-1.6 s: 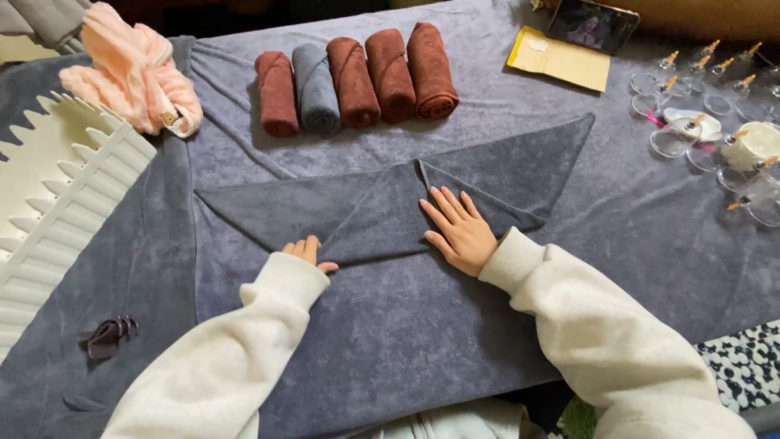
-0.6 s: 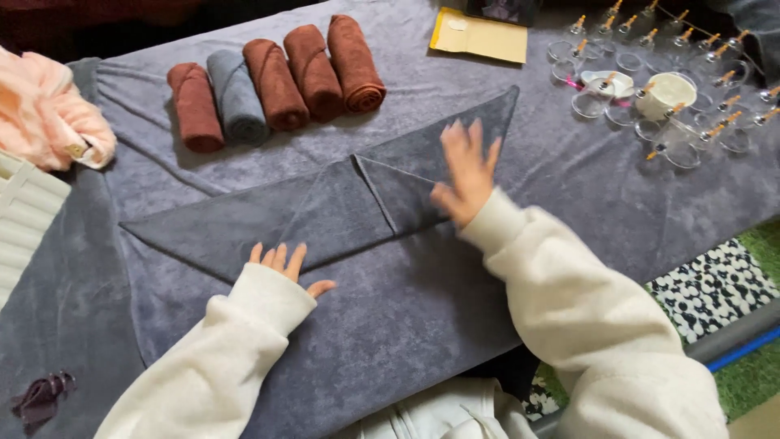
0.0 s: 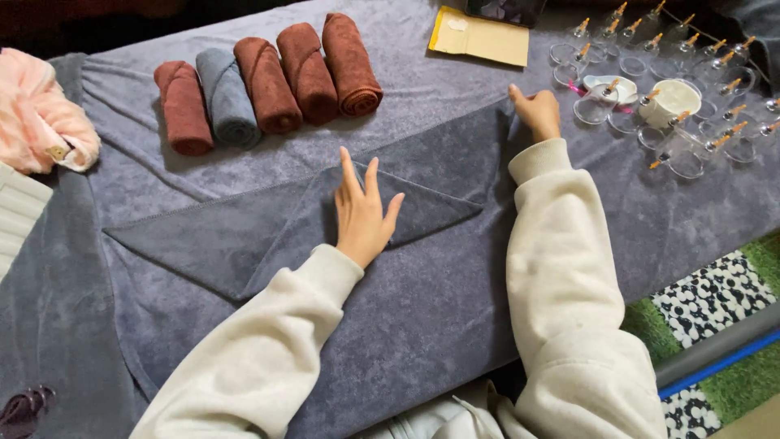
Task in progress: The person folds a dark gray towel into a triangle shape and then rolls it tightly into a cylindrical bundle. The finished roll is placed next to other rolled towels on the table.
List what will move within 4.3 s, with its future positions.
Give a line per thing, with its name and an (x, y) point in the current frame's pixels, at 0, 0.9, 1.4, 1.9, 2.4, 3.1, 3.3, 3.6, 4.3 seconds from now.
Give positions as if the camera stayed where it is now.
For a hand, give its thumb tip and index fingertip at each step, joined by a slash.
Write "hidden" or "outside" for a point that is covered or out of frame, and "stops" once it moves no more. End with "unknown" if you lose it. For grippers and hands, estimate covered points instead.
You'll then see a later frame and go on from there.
left hand: (400, 195)/(375, 160) (404, 186)/(361, 158) (406, 188)/(363, 159) (404, 189)/(354, 161) (406, 188)/(354, 161) (403, 189)/(381, 153) (403, 190)/(381, 156) (404, 189)/(378, 157) (404, 188)/(375, 157)
right hand: (507, 88)/(524, 103) (491, 64)/(517, 83) (388, 133)/(381, 118) (365, 144)/(359, 127) (357, 153)/(351, 141) (438, 145)/(436, 134) (473, 194)/(474, 172) (476, 198)/(478, 179) (459, 192)/(476, 173)

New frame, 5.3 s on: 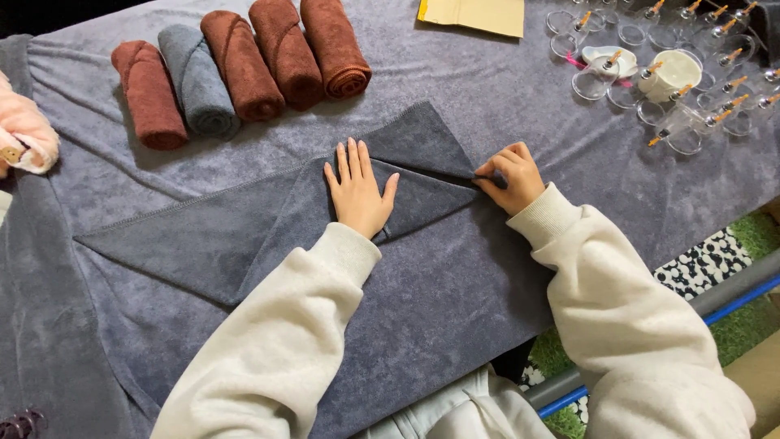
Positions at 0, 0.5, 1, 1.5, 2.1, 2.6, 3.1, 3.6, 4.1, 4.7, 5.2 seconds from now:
right hand: (475, 178)/(478, 173) (477, 180)/(475, 178) (478, 183)/(471, 182) (483, 189)/(470, 186) (432, 129)/(426, 125) (407, 137)/(398, 110) (430, 138)/(424, 108) (456, 115)/(449, 126) (442, 150)/(454, 151) (440, 161)/(445, 149) (434, 176)/(431, 146)

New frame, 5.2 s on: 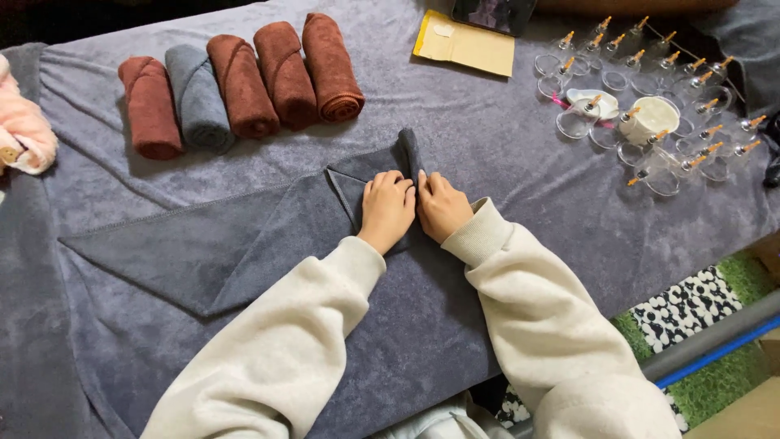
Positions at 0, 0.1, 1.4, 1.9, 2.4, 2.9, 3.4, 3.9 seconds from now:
left hand: (413, 189)/(413, 186) (421, 177)/(416, 178) (409, 141)/(396, 138) (410, 144)/(399, 144) (403, 151)/(402, 147) (414, 144)/(402, 148) (415, 153)/(398, 152) (429, 156)/(400, 151)
right hand: (421, 201)/(419, 172) (421, 203)/(420, 175) (435, 217)/(424, 190) (439, 214)/(423, 200) (437, 216)/(428, 193) (434, 217)/(444, 205) (429, 219)/(444, 204) (428, 223)/(438, 207)

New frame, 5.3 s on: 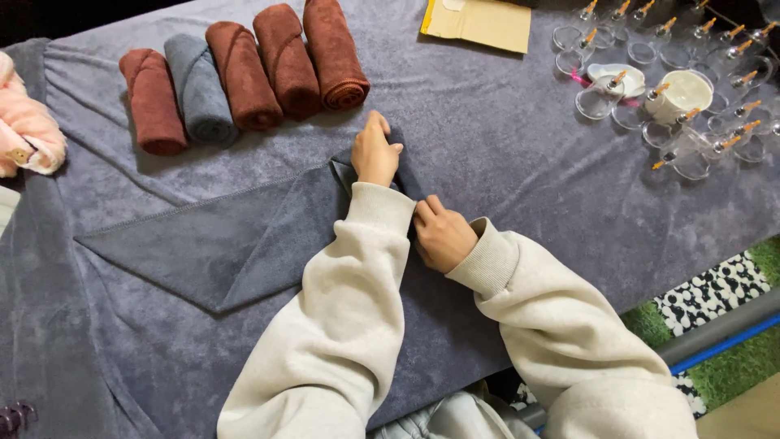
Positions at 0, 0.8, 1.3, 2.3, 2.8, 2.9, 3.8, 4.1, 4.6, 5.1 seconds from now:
left hand: (399, 146)/(386, 135) (415, 183)/(399, 147) (420, 180)/(390, 145) (424, 219)/(421, 211) (429, 227)/(422, 215) (427, 228)/(424, 205) (437, 254)/(431, 224) (431, 252)/(417, 219) (428, 249)/(417, 224) (419, 230)/(417, 223)
right hand: (415, 234)/(419, 222) (427, 170)/(425, 177) (392, 139)/(393, 134) (382, 148)/(395, 146) (377, 148)/(396, 149) (377, 150)/(396, 149) (370, 154)/(381, 135) (374, 147)/(371, 133) (372, 146)/(371, 140) (362, 153)/(373, 146)

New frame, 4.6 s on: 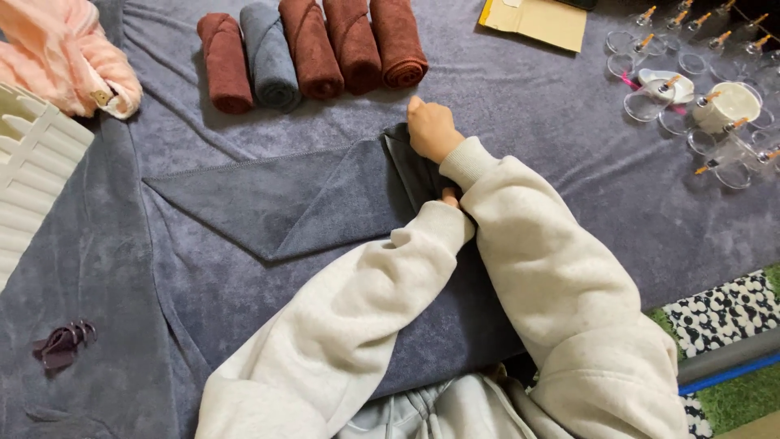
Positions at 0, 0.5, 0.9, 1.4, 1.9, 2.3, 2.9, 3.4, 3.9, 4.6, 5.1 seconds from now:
left hand: (465, 225)/(457, 201) (459, 206)/(457, 200) (405, 103)/(406, 117) (395, 161)/(398, 128) (462, 201)/(469, 198) (459, 200)/(452, 209) (454, 215)/(463, 198) (451, 213)/(452, 198) (441, 209)/(449, 200) (443, 209)/(444, 205) (448, 208)/(438, 207)
right hand: (419, 124)/(419, 118) (418, 123)/(427, 119) (411, 127)/(426, 116) (413, 130)/(427, 118) (413, 127)/(424, 115) (413, 128)/(423, 116) (409, 128)/(421, 120) (404, 130)/(412, 117) (403, 130)/(407, 118) (390, 128)/(405, 129) (389, 132)/(406, 126)

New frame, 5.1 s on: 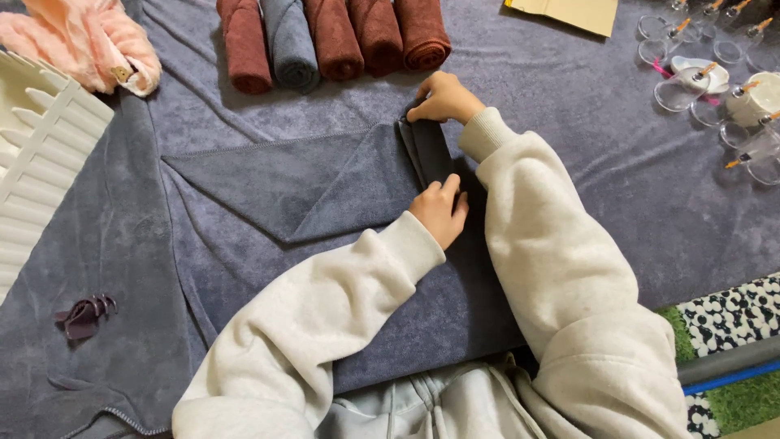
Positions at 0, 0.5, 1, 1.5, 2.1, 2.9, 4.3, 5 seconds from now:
left hand: (466, 197)/(456, 195) (446, 196)/(436, 195) (432, 196)/(445, 172) (433, 197)/(442, 169) (430, 196)/(432, 176) (436, 193)/(428, 184) (444, 192)/(429, 177) (422, 188)/(425, 178)
right hand: (407, 117)/(425, 112) (399, 127)/(418, 111) (394, 112)/(404, 102) (395, 114)/(413, 93) (393, 115)/(402, 94) (390, 110)/(409, 98) (371, 105)/(407, 109) (381, 117)/(411, 115)

